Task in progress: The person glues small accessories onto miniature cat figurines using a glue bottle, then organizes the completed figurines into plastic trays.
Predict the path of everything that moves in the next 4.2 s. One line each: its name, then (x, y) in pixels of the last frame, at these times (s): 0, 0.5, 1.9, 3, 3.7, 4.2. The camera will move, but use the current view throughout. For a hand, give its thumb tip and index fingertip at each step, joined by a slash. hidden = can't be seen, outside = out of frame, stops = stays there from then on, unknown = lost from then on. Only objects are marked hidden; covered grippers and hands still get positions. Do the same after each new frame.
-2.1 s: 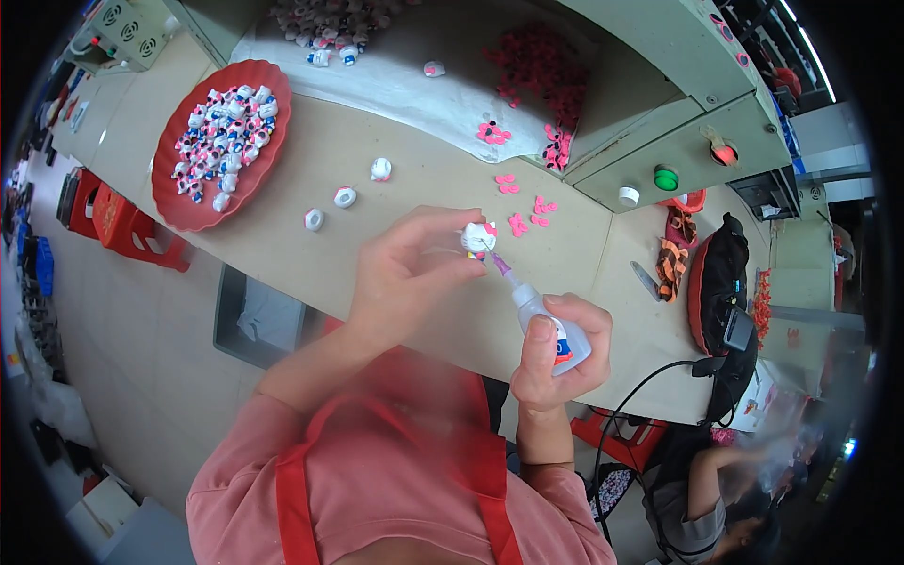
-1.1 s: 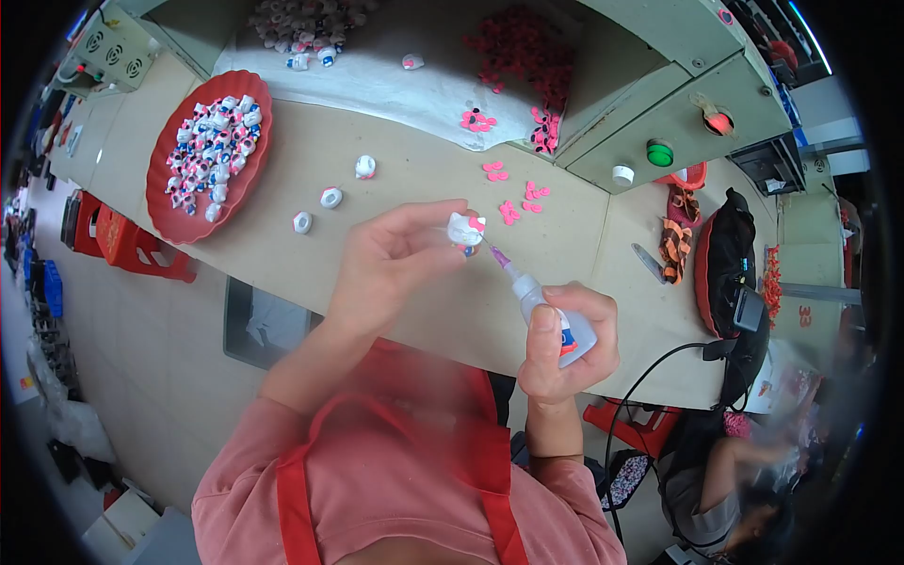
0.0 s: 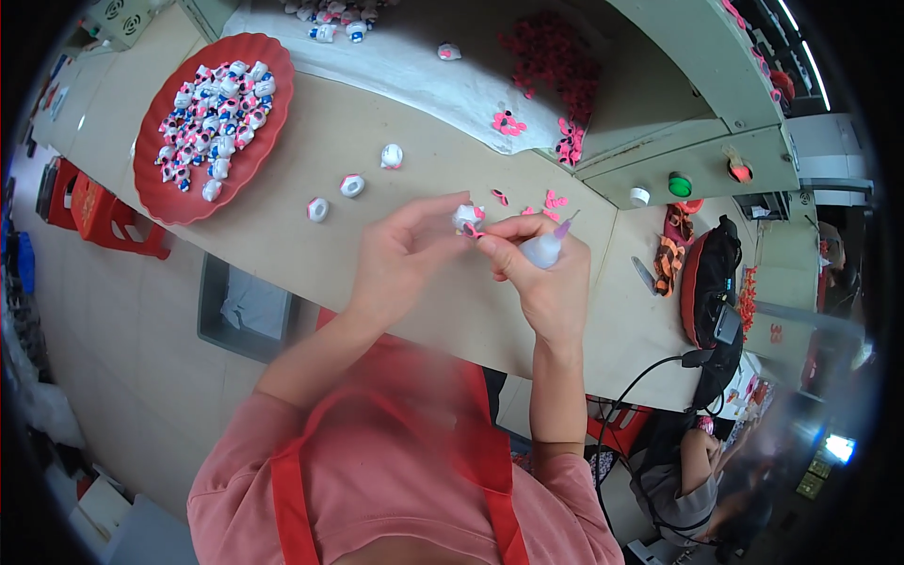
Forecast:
glue bottle: (544, 249) (552, 265) (545, 257) (561, 327) (572, 336) (570, 335)
white cat figurine: (468, 218) (493, 240) hidden hidden hidden hidden
white cat figurine: (448, 52) (448, 52) hidden (492, 235) stops
tiny pink sunglasses: (475, 232) (505, 244) hidden hidden hidden hidden
left hand: (461, 241)/(462, 196) (482, 253)/(494, 223) (451, 67)/(460, 54) (485, 259)/(495, 211) stops
right hand: (494, 236)/(497, 230) (503, 253)/(512, 240) (533, 269)/(554, 235) (547, 315)/(569, 302) (558, 321)/(574, 306) (557, 317)/(578, 308)

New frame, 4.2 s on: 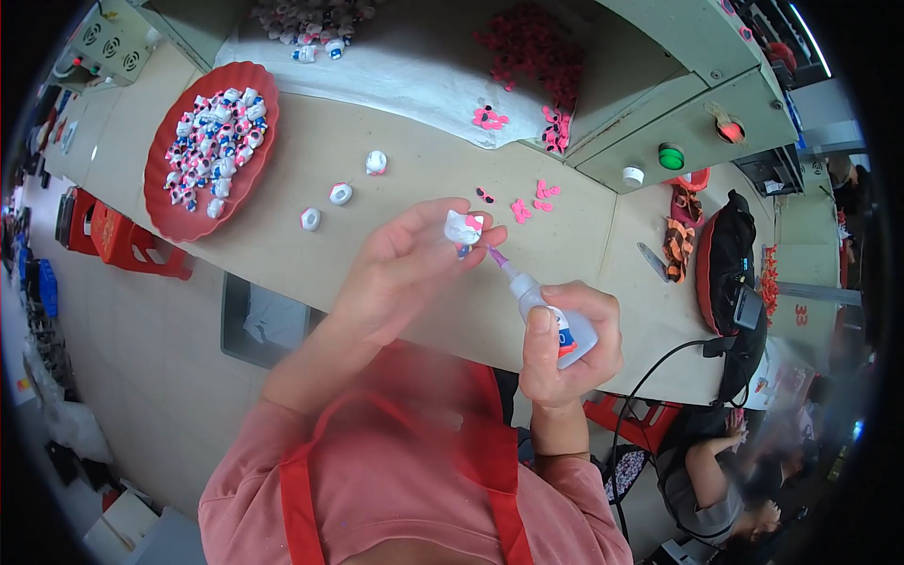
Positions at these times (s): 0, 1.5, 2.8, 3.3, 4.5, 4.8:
glue bottle: (554, 323) (519, 249) (599, 267) (598, 302) stops
tiny pink sunglasses: (484, 195) (461, 236) hidden hidden hidden hidden
red plate of figurines: (212, 150) (212, 150) (212, 150) (212, 150) (94, 201) hidden
left hand: (453, 245)/(471, 202) (443, 247)/(451, 215) (361, 40)/(345, 5) (393, 83)/(381, 58) unknown
right hand: (537, 305)/(555, 293) (465, 248)/(480, 234) (577, 253)/(599, 252) (626, 312)/(671, 292) unknown

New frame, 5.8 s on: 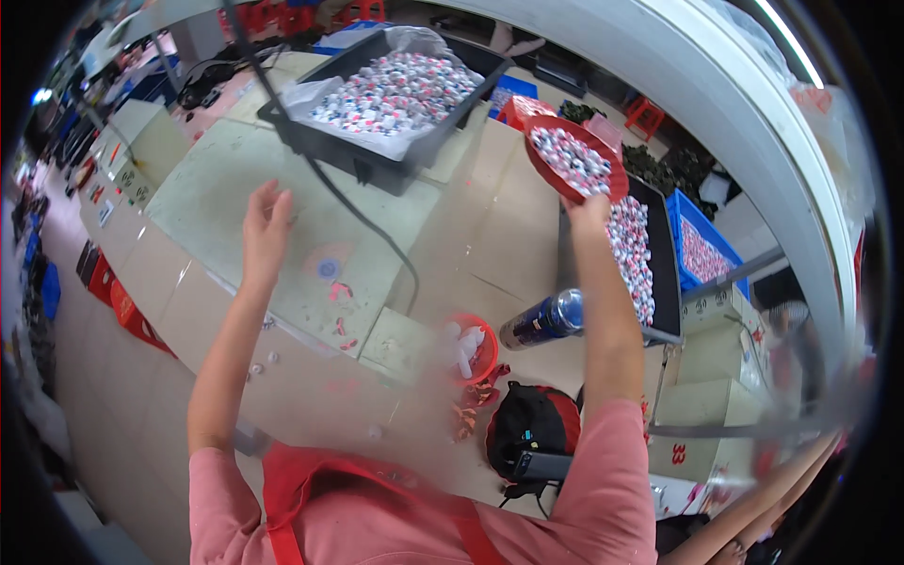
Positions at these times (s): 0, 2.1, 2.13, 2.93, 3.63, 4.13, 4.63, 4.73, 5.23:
red plate of figurines: (575, 160) (515, 234) (515, 234) (515, 234) (515, 234) (515, 234) (515, 234) (515, 234) hidden
black plastic tray: (384, 106) (322, 171) (317, 171) (276, 231) (201, 314) (144, 440) (167, 423) (174, 414) (172, 376)
white paper liner: (381, 96) (311, 166) (307, 167) (262, 227) (187, 322) (137, 443) (149, 423) (156, 413) (155, 372)
heap of cat figurines: (395, 92) (322, 164) (317, 167) (269, 228) (180, 310) (135, 439) (150, 414) (158, 397) (166, 343)
left hand: (282, 198)/(275, 189) (218, 203)/(219, 202) (208, 216)/(212, 217) (207, 170)/(223, 158) (106, 284)/(123, 251) (83, 421)/(90, 392) (115, 395)/(113, 385) (123, 380)/(121, 370) (133, 341)/(131, 324)
right hand: (592, 181)/(589, 172) (348, 430)/(340, 412) (342, 441)/(335, 422) (293, 242)/(340, 241) (229, 311)/(236, 285) (183, 396)/(176, 376) (242, 388)/(240, 385) (256, 387)/(253, 384) (257, 374)/(257, 362)

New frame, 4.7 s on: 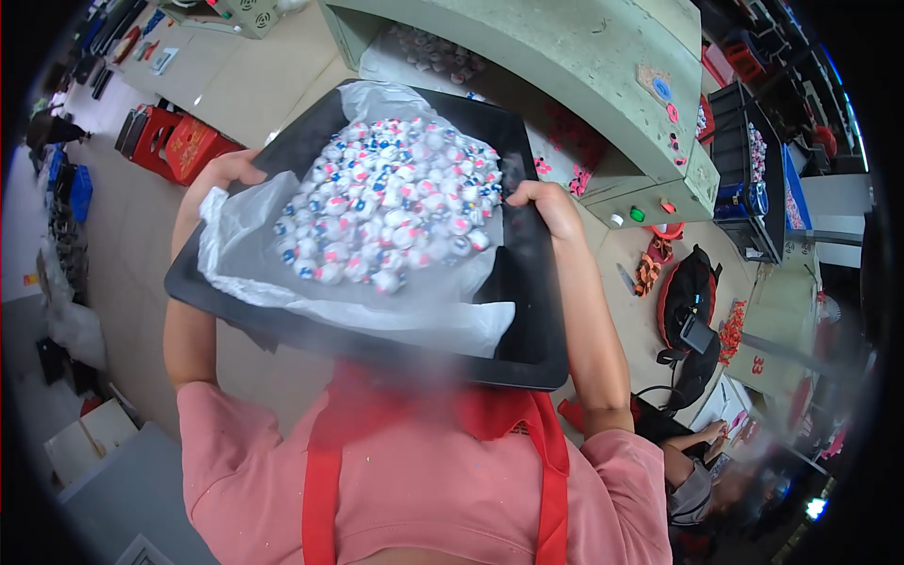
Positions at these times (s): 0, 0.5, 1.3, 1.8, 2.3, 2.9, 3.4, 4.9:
black plastic tray: (381, 237) (381, 191) (394, 193) (404, 181) (411, 173) (387, 194) (385, 197) (293, 233)
white paper liner: (364, 233) (360, 165) (366, 176) (378, 171) (396, 126) (391, 122) (411, 96) (259, 229)
heap of cat figurines: (388, 198) (411, 140) (422, 140) (440, 114) (459, 86) (448, 80) hidden (447, 71)
left hand: (257, 194)/(256, 175) (283, 129)/(287, 100) (327, 80)/(348, 96) (327, 65)/(341, 86) (341, 41)/(355, 72) (323, 77)/(335, 93) (307, 79)/(323, 70) (214, 269)/(232, 239)
right hand: (513, 197)/(507, 193) (519, 179)/(505, 166) (549, 123)/(514, 117) (542, 138)/(532, 131) (574, 126)/(549, 120) (563, 135)/(534, 131) (558, 157)/(525, 156) (342, 235)/(327, 230)

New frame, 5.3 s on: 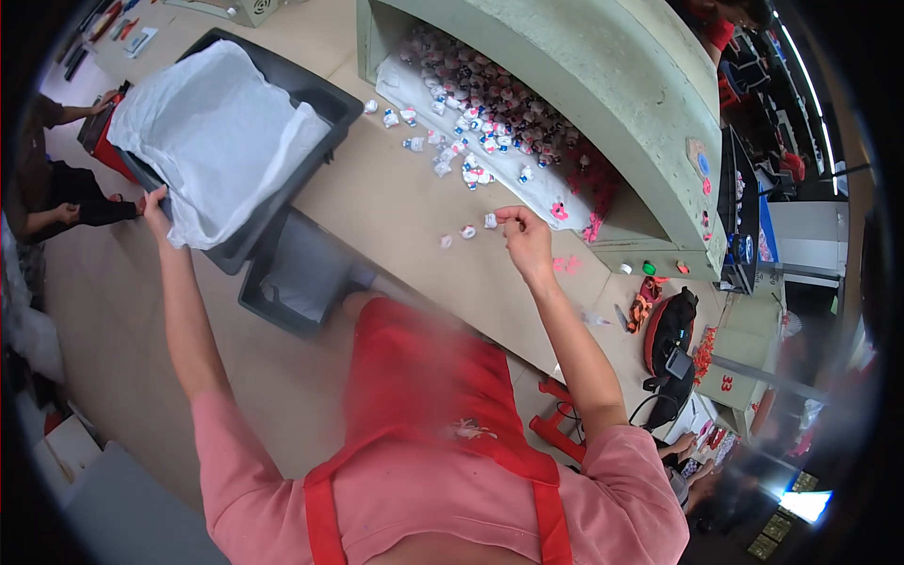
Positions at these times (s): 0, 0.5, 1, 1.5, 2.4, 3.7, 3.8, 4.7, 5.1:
glue bottle: (593, 319) (593, 319) (593, 319) (593, 319) (593, 319) (593, 319) (593, 319) (593, 296) (584, 301)
black plastic tray: (233, 145) (223, 127) (223, 127) (223, 127) (223, 127) (223, 127) (223, 127) (223, 127) (218, 121)
white paper liner: (219, 138) (210, 112) (210, 112) (210, 112) (210, 112) (210, 112) (210, 112) (210, 112) (203, 109)
heap of cat figurines: (487, 102) (487, 102) (498, 121) stops
left hand: (157, 192)/(157, 177) (447, 149)/(449, 111) (440, 83)/(429, 60) (446, 172)/(457, 134) (303, 340)/(300, 337) (396, 345)/(402, 334) (413, 333)/(418, 320) (471, 223)/(478, 192) (270, 134)/(268, 114)
right hand: (505, 220)/(497, 216) (511, 140)/(529, 132) (533, 127)/(544, 122) (455, 184)/(477, 161) (512, 313)/(517, 299) (547, 292)/(563, 282) (549, 299)/(565, 289) (582, 292)/(592, 293) (570, 297)/(578, 297)

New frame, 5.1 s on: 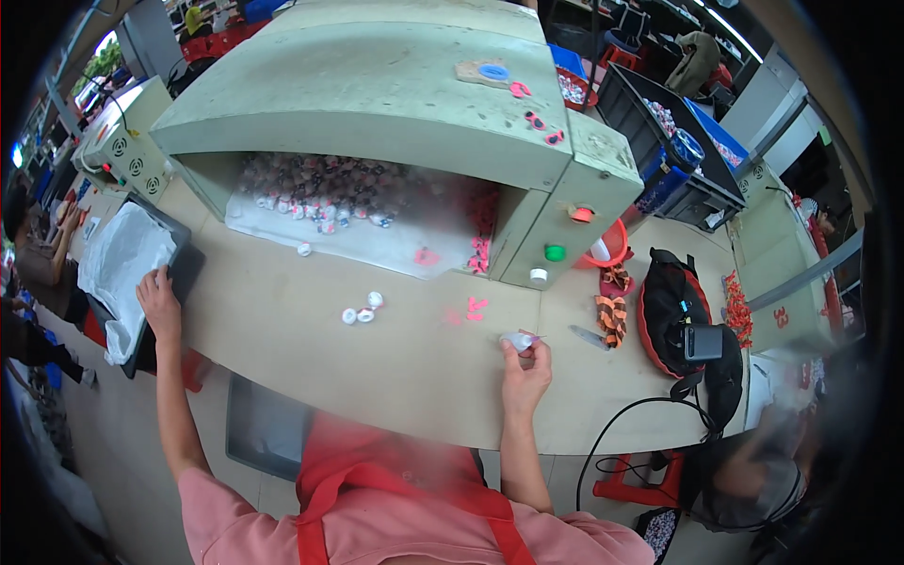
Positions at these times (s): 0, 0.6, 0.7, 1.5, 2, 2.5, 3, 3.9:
left hand: (167, 282)/(160, 265) (362, 308)/(361, 270) (347, 311)/(344, 275) (341, 346)/(321, 320) (329, 357)/(314, 330) (327, 357)/(312, 331) (331, 357)/(316, 331) (139, 395)/(159, 413)
right hand: (507, 345)/(520, 340) (522, 349)/(539, 339) (528, 354)/(542, 340) (604, 116)/(599, 115) (577, 119)/(571, 124) (576, 121)/(577, 128) (573, 124)/(574, 123) (574, 125)/(571, 129)

